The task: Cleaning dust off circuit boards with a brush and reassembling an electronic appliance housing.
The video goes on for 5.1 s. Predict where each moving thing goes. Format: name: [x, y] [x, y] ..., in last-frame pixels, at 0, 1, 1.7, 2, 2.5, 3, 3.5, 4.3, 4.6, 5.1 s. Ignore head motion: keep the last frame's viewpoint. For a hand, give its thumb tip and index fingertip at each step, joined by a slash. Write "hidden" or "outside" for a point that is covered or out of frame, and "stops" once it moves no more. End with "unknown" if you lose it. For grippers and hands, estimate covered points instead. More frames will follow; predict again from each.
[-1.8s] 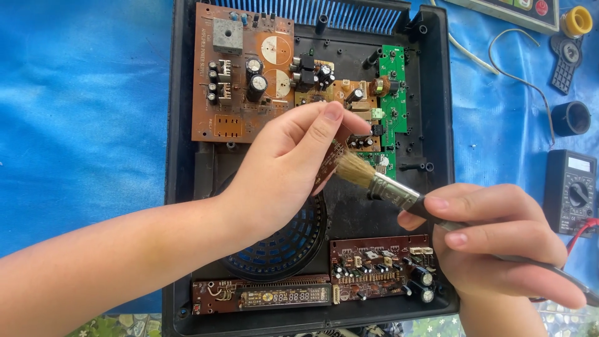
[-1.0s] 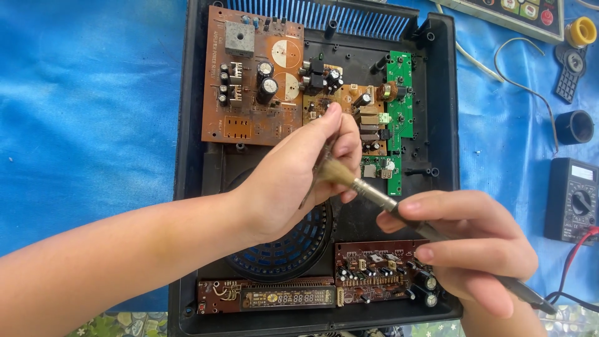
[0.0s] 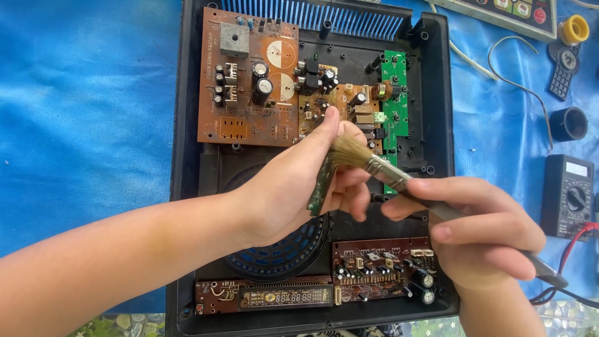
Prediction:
paintbrush with grey-black handle: [440, 208] [430, 229] [428, 236] [412, 238] [411, 259] [511, 254] [380, 233] [436, 198] [423, 197] [439, 191]
small brown circuit board with green LEDs: [323, 181] [320, 174] [321, 165] [305, 204] [301, 180] [310, 197] [315, 175] [382, 186] [370, 200] [380, 188]
left hand: [337, 110]/[359, 160] [332, 108]/[346, 164] [328, 100]/[347, 161] [324, 98]/[344, 161] [300, 85]/[334, 140] [337, 107]/[327, 138] [321, 97]/[327, 139] [364, 169]/[374, 175] [352, 176]/[369, 183] [357, 190]/[368, 176]
right hand: [525, 265]/[442, 234] [508, 293]/[426, 252] [486, 280]/[417, 269] [474, 310]/[395, 274] [484, 317]/[396, 289] [551, 304]/[520, 286] [325, 213]/[333, 196] [410, 201]/[399, 188] [391, 203]/[389, 200] [403, 196]/[403, 195]

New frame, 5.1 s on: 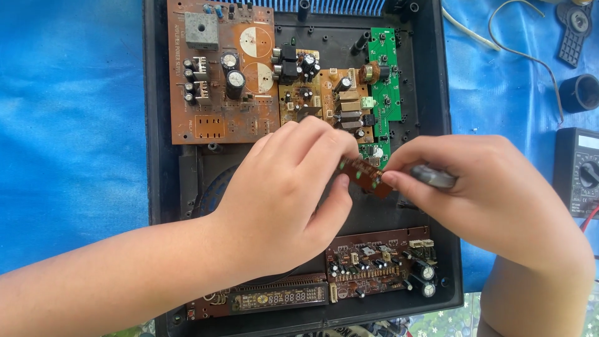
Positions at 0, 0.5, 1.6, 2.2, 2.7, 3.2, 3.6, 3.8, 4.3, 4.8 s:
paintbrush with grey-black handle: [431, 175] [451, 176] [412, 174] [395, 178] [389, 182] [386, 184] [405, 162] [398, 168] [396, 172] [501, 56]
small brown circuit board with green LEDs: [366, 176] [362, 167] [360, 180] [356, 183] [355, 184] [355, 183] [359, 180] [361, 179] [357, 179] [349, 179]
left hand: [338, 180]/[348, 165] [356, 175]/[350, 155] [330, 190]/[349, 177] [332, 192]/[334, 192] [329, 195]/[337, 185] [322, 184]/[335, 183] [328, 184]/[326, 204] [336, 177]/[328, 205] [321, 171]/[316, 198] [351, 171]/[356, 202]
right hand: [393, 182]/[393, 182] [389, 190]/[394, 183] [385, 179]/[379, 179] [398, 187]/[369, 174] [408, 187]/[375, 176] [408, 186]/[373, 171] [390, 163]/[389, 153] [404, 170]/[383, 156] [406, 175]/[379, 154] [488, 45]/[484, 47]

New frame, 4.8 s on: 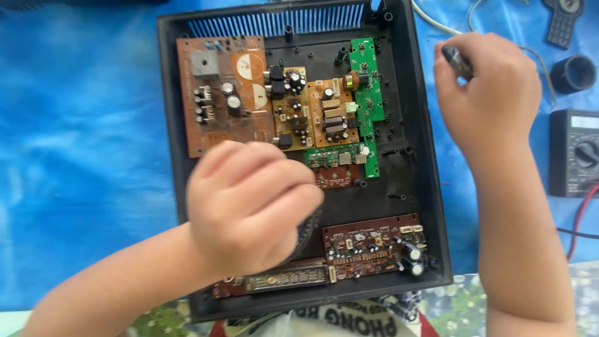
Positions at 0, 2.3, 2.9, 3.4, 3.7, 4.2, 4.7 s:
paintbrush with grey-black handle: [459, 62] hidden outside outside outside [332, 56] [436, 74]
small finned metal heat sink: hidden outside outside outside outside [284, 30] [272, 61]
left hand: [291, 177]/[309, 199] [56, 68]/[52, 48] [58, 61]/[61, 39] [59, 67]/[69, 49] [48, 55]/[64, 41] [258, 13]/[314, 3] [241, 24]/[294, 21]

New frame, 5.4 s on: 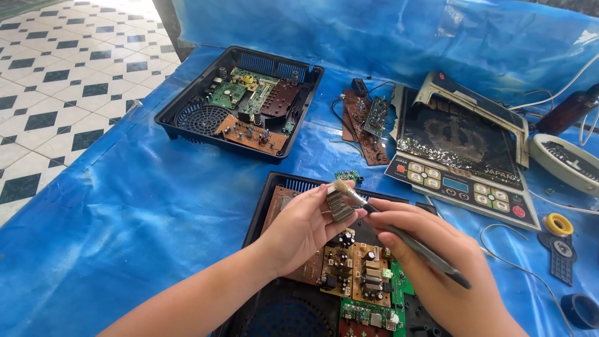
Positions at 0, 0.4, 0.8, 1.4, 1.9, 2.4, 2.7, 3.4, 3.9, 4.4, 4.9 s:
paintbrush with grey-black handle: [398, 231] [401, 247] [407, 247] [405, 253] [420, 245] [408, 250] [409, 253] [410, 245] [411, 254] stops
left hand: [327, 186]/[353, 185] [322, 194]/[347, 176] stops
right hand: [387, 238]/[371, 223] [391, 251]/[373, 235] [392, 255]/[375, 241] [389, 254]/[374, 245] [393, 248]/[380, 241] [392, 249]/[376, 241] [388, 251]/[373, 243] [394, 241]/[381, 234] [394, 254]/[378, 244] [389, 250]/[376, 244] [386, 254]/[374, 247]

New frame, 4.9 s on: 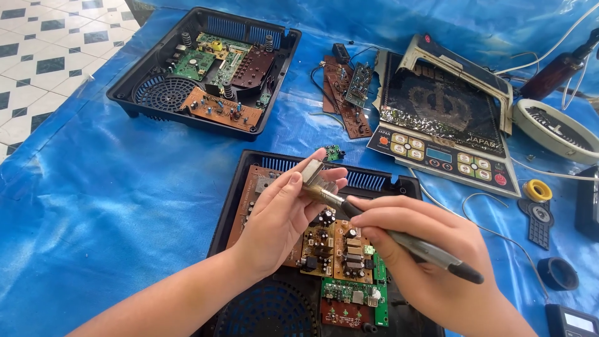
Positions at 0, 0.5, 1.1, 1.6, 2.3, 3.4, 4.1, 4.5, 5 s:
paintbrush with grey-black handle: [388, 231] [383, 227] [385, 229] [387, 226] [382, 231] [428, 227] [403, 242] [409, 244] [421, 236]
small finned metal heat sink: [318, 178] [313, 173] [310, 173] [311, 175] [311, 176] [330, 189] [326, 191] [325, 191] [330, 199]
left hand: [296, 176]/[321, 150] [289, 171]/[316, 148] [287, 170]/[314, 147] [288, 170]/[318, 150] [292, 173]/[322, 156] [315, 183]/[344, 174] [309, 184]/[351, 190] [308, 185]/[343, 187] [315, 193]/[353, 200]
right hand: [362, 234]/[349, 227] [364, 230]/[349, 226] [367, 227]/[357, 224] [370, 227]/[358, 220] [367, 236]/[351, 222] [408, 225]/[389, 218] [391, 248]/[365, 243] [396, 248]/[371, 246] [407, 240]/[377, 240]

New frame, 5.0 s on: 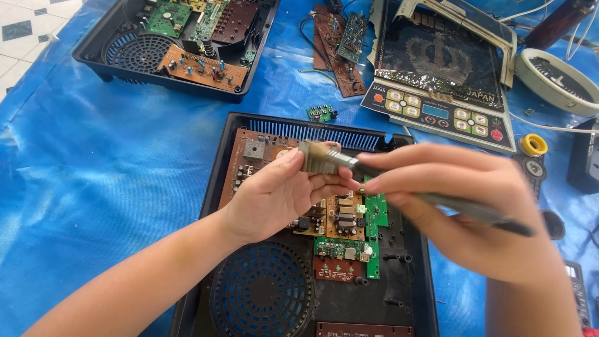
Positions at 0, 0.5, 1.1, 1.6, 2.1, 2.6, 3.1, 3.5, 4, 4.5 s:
paintbrush with grey-black handle: [412, 190] [414, 199] [450, 184] [484, 165] [458, 148] [462, 153] [464, 151] [457, 146] [452, 169] [450, 151]
small finned metal heat sink: [318, 157] [318, 156] [321, 157] [336, 164] [326, 164] [334, 170] [335, 174] [329, 169] [329, 172] [323, 160]
left hand: [302, 151]/[342, 158] [303, 151]/[341, 154] [313, 163]/[338, 144] [339, 194]/[337, 140] [330, 189]/[317, 143] [331, 191]/[333, 146] [330, 189]/[329, 138] [336, 196]/[321, 151] [336, 195]/[317, 154] [332, 186]/[315, 150]
right hand: [397, 195]/[366, 197] [398, 205]/[371, 204] [422, 195]/[395, 192] [466, 153]/[444, 142] [431, 132]/[425, 132] [437, 136]/[428, 137] [443, 132]/[437, 131] [435, 128]/[429, 128] [424, 152]/[414, 149] [424, 140]/[415, 139]

